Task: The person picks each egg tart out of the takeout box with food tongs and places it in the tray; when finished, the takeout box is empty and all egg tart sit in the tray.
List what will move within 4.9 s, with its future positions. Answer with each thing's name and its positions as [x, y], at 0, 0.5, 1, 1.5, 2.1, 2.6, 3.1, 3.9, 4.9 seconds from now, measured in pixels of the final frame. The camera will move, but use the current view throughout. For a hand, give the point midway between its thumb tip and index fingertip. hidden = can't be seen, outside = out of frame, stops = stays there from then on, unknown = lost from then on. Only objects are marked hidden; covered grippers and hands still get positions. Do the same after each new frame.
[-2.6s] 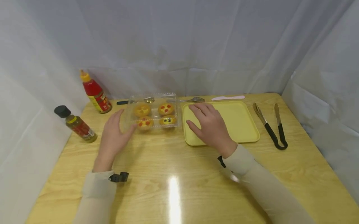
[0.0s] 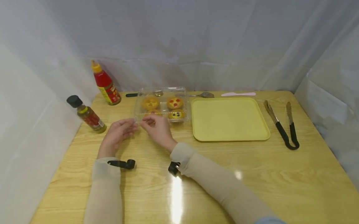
right hand: [138, 122] [135, 121] [136, 122] [137, 122] [138, 120] [137, 121] [144, 122] [168, 121] [184, 119]

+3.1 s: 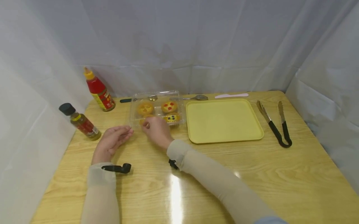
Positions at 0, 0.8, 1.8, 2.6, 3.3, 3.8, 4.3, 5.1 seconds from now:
left hand: [128, 127] [128, 126] [129, 128] [139, 126] [154, 126] [167, 125] [175, 124] [176, 124]
right hand: [139, 127] [163, 124] [179, 122] stops

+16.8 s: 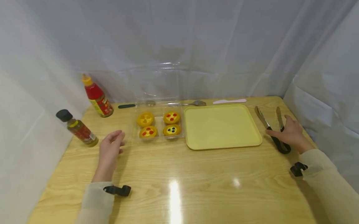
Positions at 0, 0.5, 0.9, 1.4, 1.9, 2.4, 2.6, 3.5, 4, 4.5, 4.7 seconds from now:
metal tongs with black handles: [275, 129] [275, 129] [275, 129] [275, 128] [275, 125] [270, 119] [266, 118] [247, 113] [224, 113] [206, 111] hidden
left hand: [120, 130] [125, 133] [127, 131] [128, 132] [128, 132] [129, 133] [129, 133] [129, 132] [128, 133] [125, 131] unknown
right hand: [268, 122] [267, 129] [267, 126] [267, 127] [269, 124] [264, 120] [261, 119] [239, 115] [218, 114] [201, 114] unknown

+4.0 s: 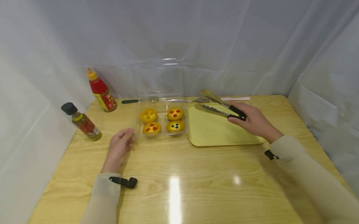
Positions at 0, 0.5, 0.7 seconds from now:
metal tongs with black handles: [228, 110] [211, 108] hidden
right hand: [222, 111] [205, 111] unknown

